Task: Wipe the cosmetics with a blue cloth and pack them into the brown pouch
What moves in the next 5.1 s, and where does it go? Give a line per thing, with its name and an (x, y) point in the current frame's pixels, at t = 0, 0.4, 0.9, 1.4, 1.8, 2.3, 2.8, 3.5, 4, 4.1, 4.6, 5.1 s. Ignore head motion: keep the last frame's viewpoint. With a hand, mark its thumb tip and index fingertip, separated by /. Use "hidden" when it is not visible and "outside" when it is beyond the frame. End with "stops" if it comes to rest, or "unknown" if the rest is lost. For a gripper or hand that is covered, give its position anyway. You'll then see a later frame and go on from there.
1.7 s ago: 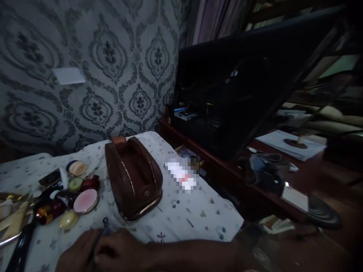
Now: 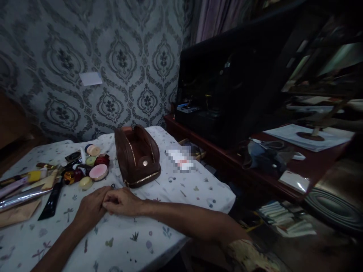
blue cloth: (112, 188) (93, 182) (67, 174) (67, 174) (48, 167) (24, 159) (51, 156) (66, 150) (76, 146) (78, 146) (71, 167) (62, 195)
beige bottle with dark cap: (92, 150) (92, 150) (92, 150) (92, 150) (92, 150) (92, 150) (92, 150) (92, 150) (88, 148) (84, 150) (57, 157) (24, 167)
slim white tube: (83, 155) (83, 155) (83, 155) (83, 155) (83, 155) (83, 155) (83, 155) (83, 155) (76, 160) (75, 162) (53, 171) hidden
left hand: (105, 201)/(112, 195) (105, 200)/(111, 196) (67, 179)/(74, 170) (68, 179)/(71, 170) (47, 172)/(50, 163) (26, 165)/(26, 156) (43, 160)/(52, 154) (54, 155)/(56, 152) (89, 153)/(90, 146) (80, 155)/(82, 147) (26, 166)/(27, 162) (79, 177)/(84, 169)
right hand: (103, 206)/(106, 208) (102, 204)/(107, 208) (97, 208)/(101, 213) (86, 184)/(88, 188) (90, 183)/(94, 187) (90, 181)/(94, 186) (89, 181)/(95, 186) (91, 181)/(95, 186) (92, 181)/(96, 187) (92, 181)/(96, 186) (91, 181)/(94, 187) (95, 176)/(96, 180)

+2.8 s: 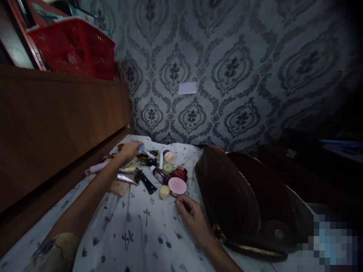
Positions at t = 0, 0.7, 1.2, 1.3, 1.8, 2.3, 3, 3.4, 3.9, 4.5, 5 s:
blue cloth: (141, 149) (152, 148) (160, 148) (162, 148) (154, 167) (143, 192) (122, 175) (144, 182) (150, 174) (159, 171) hidden
dark red bottle with white cap: (159, 175) (159, 175) (159, 175) (159, 175) (159, 175) (160, 178) (138, 163) stops
beige bottle with dark cap: (169, 156) (169, 156) (166, 153) (162, 152) (143, 151) (124, 149) stops
slim white tube: (161, 159) (161, 159) (160, 164) (160, 165) (149, 170) hidden hidden hidden hidden hidden hidden
left hand: (137, 150)/(142, 147) (145, 149)/(145, 146) (168, 159)/(169, 152) (161, 158)/(163, 150) (128, 150)/(128, 147) (159, 182)/(163, 175) (135, 160)/(138, 161) (140, 183)/(145, 179) (152, 183)/(154, 178) (162, 181)/(165, 177) (171, 163)/(169, 161)
right hand: (176, 200)/(177, 208) (177, 201)/(178, 209) (178, 202)/(178, 210) (178, 202)/(179, 209) (179, 202)/(179, 210) (183, 199)/(180, 201) (183, 199)/(180, 200) (184, 200)/(181, 196) (179, 206)/(172, 202) (182, 205)/(175, 201) (187, 204)/(180, 199)

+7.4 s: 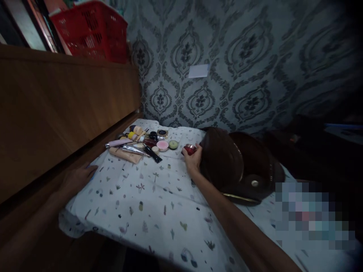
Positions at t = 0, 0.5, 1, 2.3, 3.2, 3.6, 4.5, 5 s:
blue cloth: hidden (135, 170) (181, 176) (172, 166) (178, 170) (182, 169) (173, 167) (178, 171)
red jar with metallic lid: (190, 150) (185, 165) (186, 176) (193, 168) (183, 174) (186, 176) (182, 175) (186, 173)
left hand: (94, 170)/(97, 168) (142, 155)/(144, 151) (186, 170)/(188, 168) (174, 157)/(172, 158) (178, 164)/(177, 169) (183, 169)/(185, 165) (176, 160)/(175, 163) (185, 175)/(184, 164)
right hand: (183, 149)/(194, 144) (191, 163)/(185, 161) (189, 168)/(184, 170) (199, 165)/(191, 163) (181, 177)/(182, 164) (190, 171)/(186, 169) (184, 174)/(182, 168) (190, 170)/(185, 169)

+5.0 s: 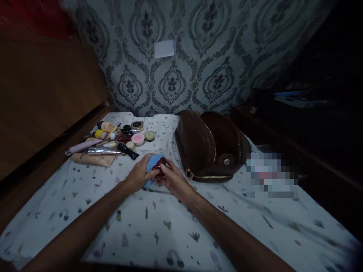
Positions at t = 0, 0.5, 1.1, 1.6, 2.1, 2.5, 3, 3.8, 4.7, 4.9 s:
left hand: (159, 169)/(158, 157) (151, 159)/(148, 165) (155, 163)/(157, 154) (150, 157)/(156, 157) (153, 163)/(159, 158) (147, 154)/(156, 160) (150, 156)/(154, 162) (157, 166)/(160, 155) (152, 158)/(158, 153) (153, 159)/(159, 153)
right hand: (162, 164)/(159, 162) (157, 167)/(160, 166) (161, 163)/(158, 163) (160, 164)/(158, 165) (164, 158)/(153, 171) (157, 171)/(158, 166) (155, 173)/(157, 157) (164, 162)/(163, 155) (167, 158)/(166, 153) (168, 158)/(167, 154)

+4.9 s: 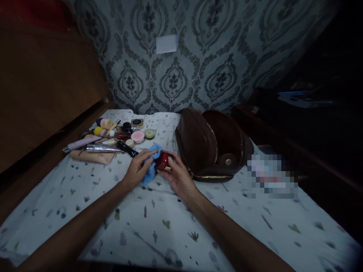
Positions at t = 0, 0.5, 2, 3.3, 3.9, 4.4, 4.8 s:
blue cloth: (151, 165) (150, 163) (154, 153) (153, 165) (149, 173) (152, 175) (149, 176)
red jar with metallic lid: (163, 160) (165, 157) (165, 160) (168, 154) (160, 156) (160, 159) (160, 161)
right hand: (168, 157)/(167, 153) (170, 157)/(171, 153) (166, 159)/(171, 161) (173, 156)/(164, 156) (166, 160)/(165, 155) (159, 166)/(164, 150) (157, 170)/(165, 153)

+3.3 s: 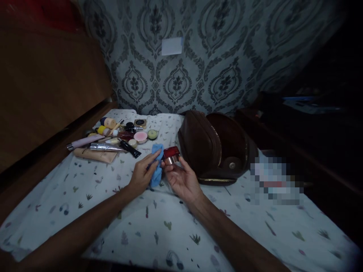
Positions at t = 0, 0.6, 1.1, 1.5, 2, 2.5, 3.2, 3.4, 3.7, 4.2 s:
blue cloth: (157, 165) (152, 173) (155, 175) (152, 176) (154, 178) (159, 167) (155, 185) (155, 184) (172, 160) (196, 143)
red jar with metallic lid: (171, 156) (163, 157) (163, 160) (163, 162) (166, 163) (170, 168) (167, 166) (171, 164) (223, 145) (216, 118)
left hand: (158, 162)/(162, 150) (156, 153)/(160, 154) (158, 157)/(162, 152) (157, 155)/(157, 154) (158, 160)/(158, 155) (161, 169)/(169, 165) (160, 160)/(161, 159) (161, 158)/(160, 158) (179, 136)/(179, 140) (194, 142)/(208, 132)
right hand: (176, 158)/(167, 157) (170, 161)/(169, 156) (162, 167)/(167, 151) (160, 171)/(168, 154) (159, 171)/(167, 157) (161, 170)/(165, 159) (156, 175)/(167, 157) (158, 174)/(170, 154) (207, 152)/(226, 126) (208, 126)/(215, 117)

